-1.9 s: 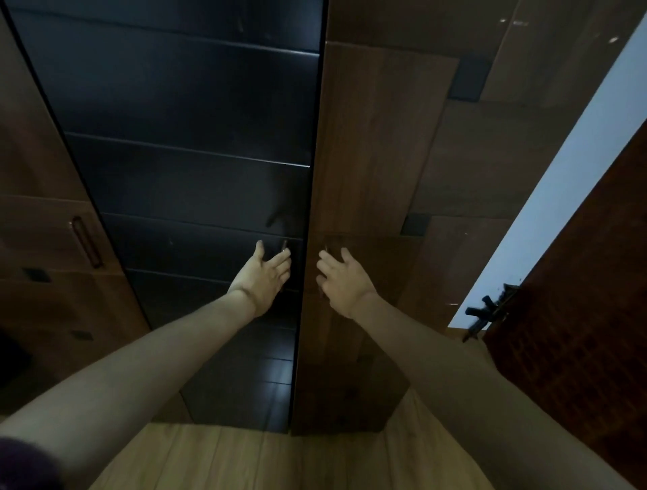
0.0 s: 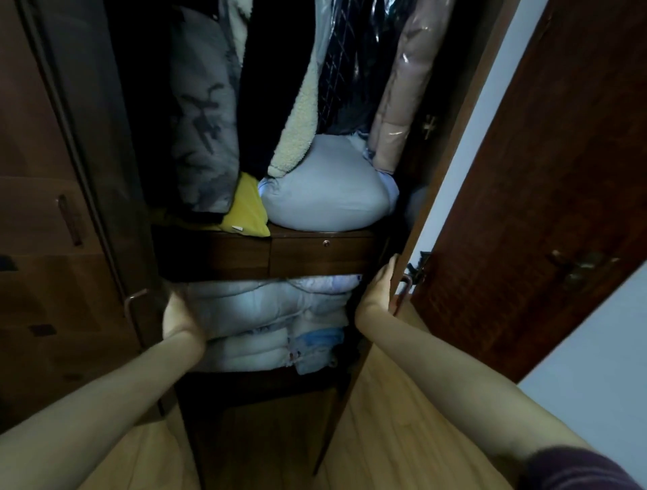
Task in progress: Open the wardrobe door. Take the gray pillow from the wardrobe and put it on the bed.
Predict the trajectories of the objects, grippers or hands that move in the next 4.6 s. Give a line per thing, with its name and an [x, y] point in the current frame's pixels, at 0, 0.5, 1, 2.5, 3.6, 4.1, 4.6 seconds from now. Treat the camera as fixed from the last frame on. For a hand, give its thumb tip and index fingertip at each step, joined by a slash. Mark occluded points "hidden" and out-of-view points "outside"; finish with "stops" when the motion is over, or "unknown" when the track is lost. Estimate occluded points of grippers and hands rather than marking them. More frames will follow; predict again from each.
brown wooden wardrobe door: hidden hidden [507, 185] [506, 99] [506, 99] [506, 99] hidden
gray pillow with blue trim and woven tan side: [329, 187] [329, 187] [329, 187] [334, 186] [366, 170] [330, 204] [130, 382]

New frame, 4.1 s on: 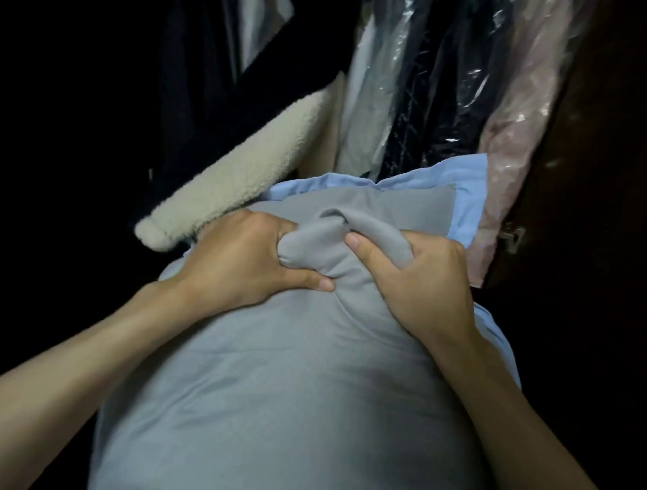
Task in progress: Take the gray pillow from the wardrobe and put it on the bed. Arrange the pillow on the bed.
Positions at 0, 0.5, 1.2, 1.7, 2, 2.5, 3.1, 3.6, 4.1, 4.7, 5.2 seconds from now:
gray pillow with blue trim and woven tan side: [303, 359] outside hidden hidden hidden hidden hidden hidden hidden hidden hidden
left hand: [338, 287]/[291, 266] outside unknown
right hand: [353, 234]/[392, 273] outside/[11, 398] unknown

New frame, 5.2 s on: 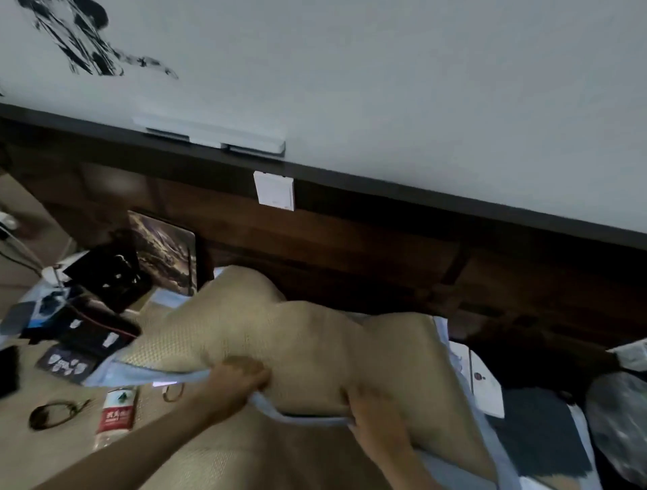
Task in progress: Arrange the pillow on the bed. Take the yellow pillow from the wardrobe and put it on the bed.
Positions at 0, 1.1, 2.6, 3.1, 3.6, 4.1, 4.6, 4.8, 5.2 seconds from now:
gray pillow with blue trim and woven tan side: [308, 359] [318, 390] [307, 405] outside stops
left hand: [239, 418]/[252, 406] [325, 355]/[326, 333] [263, 376]/[250, 352] outside unknown
right hand: [345, 418]/[352, 388] [343, 362]/[347, 340] [392, 429]/[418, 412] outside unknown

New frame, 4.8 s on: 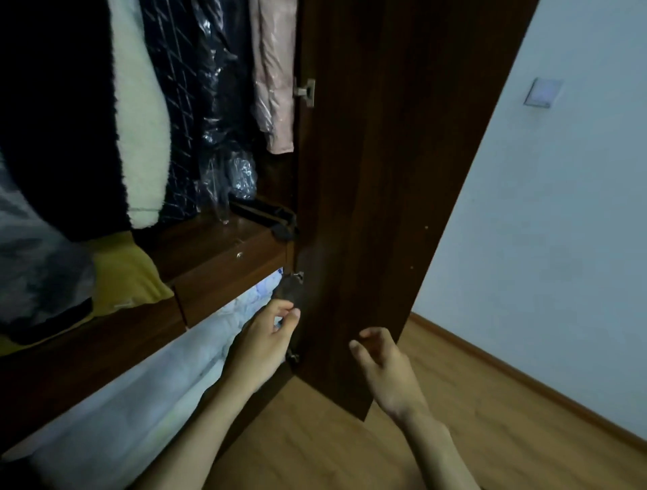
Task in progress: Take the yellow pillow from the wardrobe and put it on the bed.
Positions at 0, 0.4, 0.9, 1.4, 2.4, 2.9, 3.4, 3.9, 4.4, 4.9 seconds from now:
yellow pillow: [111, 283] [111, 283] [111, 283] [104, 283] [197, 275] [200, 286] [236, 415] outside hidden hidden
left hand: [295, 311]/[297, 309] [193, 289]/[193, 287] [115, 290]/[92, 277] [93, 264]/[62, 246] [175, 245]/[96, 255] [185, 243]/[137, 267] [216, 378]/[141, 445] unknown
right hand: [354, 343]/[359, 334] [211, 311]/[222, 299] [115, 285]/[141, 255] [108, 288]/[136, 259] [184, 235]/[189, 198] [189, 240]/[198, 229] [219, 363]/[209, 336] unknown

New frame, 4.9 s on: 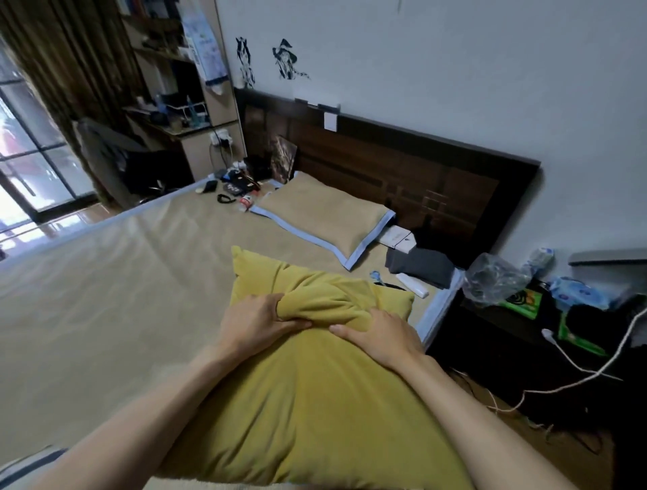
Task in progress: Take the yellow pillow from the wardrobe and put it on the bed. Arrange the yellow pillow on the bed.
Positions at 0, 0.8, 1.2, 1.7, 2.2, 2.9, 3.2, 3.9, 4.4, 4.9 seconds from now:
yellow pillow: [313, 384] [291, 170] [294, 167] [352, 138] [353, 134] [344, 139] [346, 146] [347, 145] [342, 139] [345, 148]
left hand: [312, 323]/[288, 307] [298, 151]/[287, 150] [287, 158]/[273, 154] [323, 135]/[320, 124] [334, 123]/[329, 117] [337, 131]/[340, 128] [344, 134]/[345, 131] [338, 135]/[342, 125] [336, 119]/[336, 120] [335, 159]/[336, 149]
right hand: [329, 326]/[360, 325] [319, 137]/[340, 144] [301, 149]/[309, 164] [332, 122]/[341, 126] [344, 113]/[354, 117] [346, 126]/[357, 131] [356, 135]/[368, 138] [368, 133]/[371, 136] [368, 125]/[367, 131] [350, 165]/[349, 152]

